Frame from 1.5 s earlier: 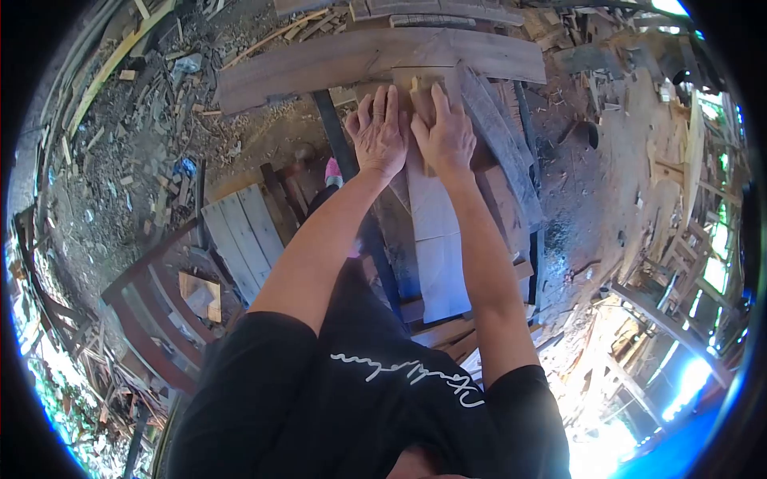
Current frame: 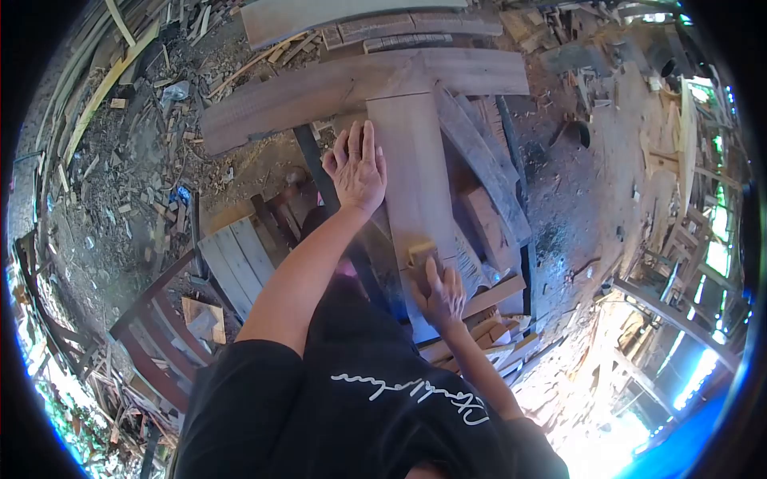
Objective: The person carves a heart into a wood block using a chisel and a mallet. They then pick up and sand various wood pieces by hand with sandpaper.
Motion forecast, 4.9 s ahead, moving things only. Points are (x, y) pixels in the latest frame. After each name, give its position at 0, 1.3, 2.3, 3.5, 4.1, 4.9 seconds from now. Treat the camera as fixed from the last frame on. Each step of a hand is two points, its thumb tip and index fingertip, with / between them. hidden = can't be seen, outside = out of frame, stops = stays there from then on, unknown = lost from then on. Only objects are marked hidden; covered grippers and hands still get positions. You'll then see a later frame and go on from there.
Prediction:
wooden plank with pointed end: (418, 194) (427, 208) (428, 231) (425, 192) (421, 190) (417, 196)
sandpaper sanding block: (427, 267) (416, 215) (449, 306) (424, 185) (424, 171) (407, 128)
left hand: (378, 150)/(369, 121) (382, 151)/(372, 124) (410, 257)/(427, 232) (393, 167)/(378, 133) (387, 166)/(374, 134) (392, 163)/(379, 131)
right hand: (417, 280)/(427, 251) (406, 236)/(419, 205) (432, 321)/(456, 303) (411, 201)/(425, 173) (411, 186)/(424, 158) (397, 154)/(413, 120)

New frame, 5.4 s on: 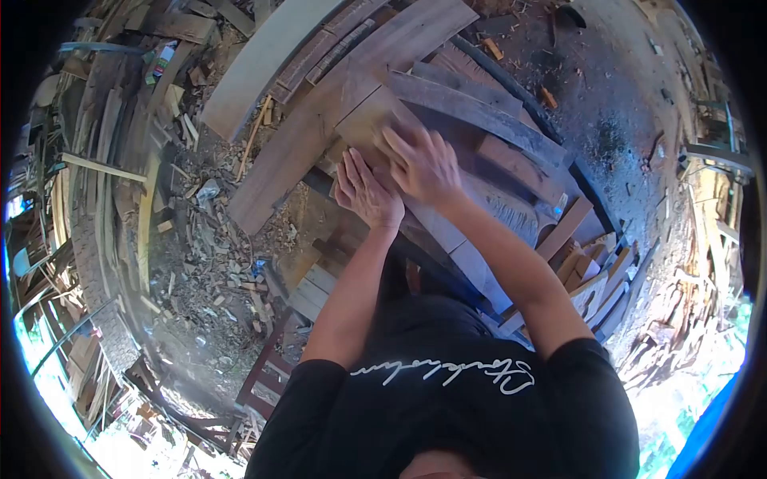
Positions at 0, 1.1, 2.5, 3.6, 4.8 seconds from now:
wooden plank with pointed end: (422, 186) (417, 169) (424, 187) (420, 171) (419, 178)
sandpaper sanding block: (394, 141) (422, 185) (373, 132) (405, 174) (408, 171)
right hand: (399, 163)/(388, 131) (426, 209)/(417, 180) (385, 161)/(377, 126) (410, 198)/(401, 165) (412, 197)/(402, 164)

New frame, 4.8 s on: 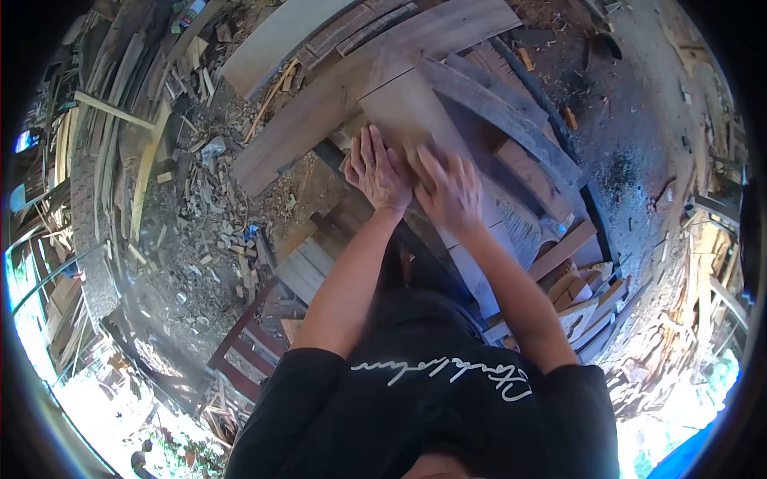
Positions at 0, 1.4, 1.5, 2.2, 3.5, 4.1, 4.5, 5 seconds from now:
wooden plank with pointed end: (434, 168) (437, 174) (437, 174) (439, 171) (435, 166) (435, 171) (441, 182) (451, 201)
sandpaper sanding block: (425, 158) (421, 138) (443, 178) (456, 225) (457, 214) (455, 220) (410, 136) (514, 254)
right hand: (424, 185)/(422, 150) (419, 167)/(424, 132) (439, 202)/(444, 169) (452, 252)/(455, 221) (451, 233)/(451, 204) (452, 248)/(452, 217) (413, 165)/(410, 131) (503, 274)/(516, 252)

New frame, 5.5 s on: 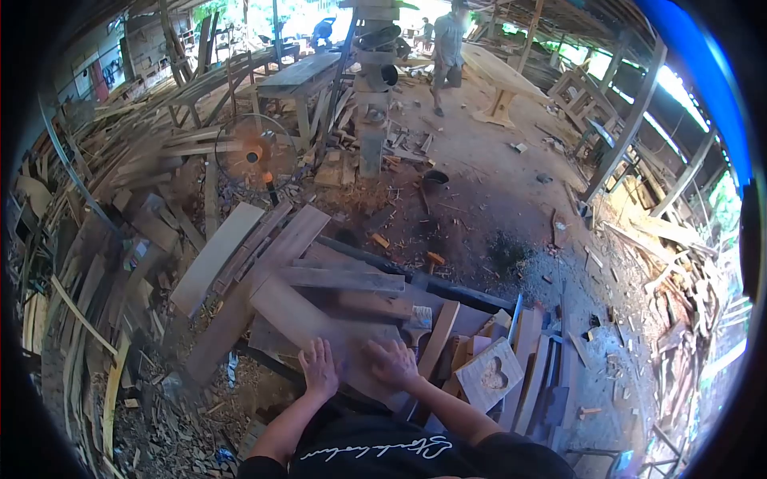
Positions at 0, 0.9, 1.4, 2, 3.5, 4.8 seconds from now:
wooden plank with pointed end: (326, 339) (327, 340) (316, 346) (314, 346) (309, 336) (324, 347)
sandpaper sanding block: (373, 353) (375, 347) (376, 343) stops
left hand: (341, 362)/(323, 341) (324, 318)/(317, 310) (317, 323)/(308, 317) (310, 328)/(295, 313) (309, 338)/(302, 342) (301, 351)/(283, 344)
right hand: (376, 367)/(371, 343) (375, 364)/(370, 341) (379, 360)/(371, 336) (377, 355)/(372, 331) (379, 347)/(375, 323) (379, 355)/(378, 329)

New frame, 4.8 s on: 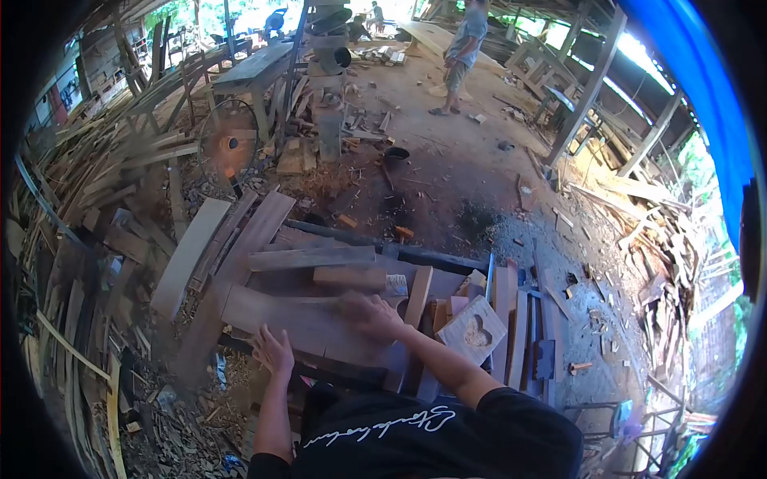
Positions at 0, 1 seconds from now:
left hand: (282, 333)/(264, 329) (278, 307)/(256, 300)

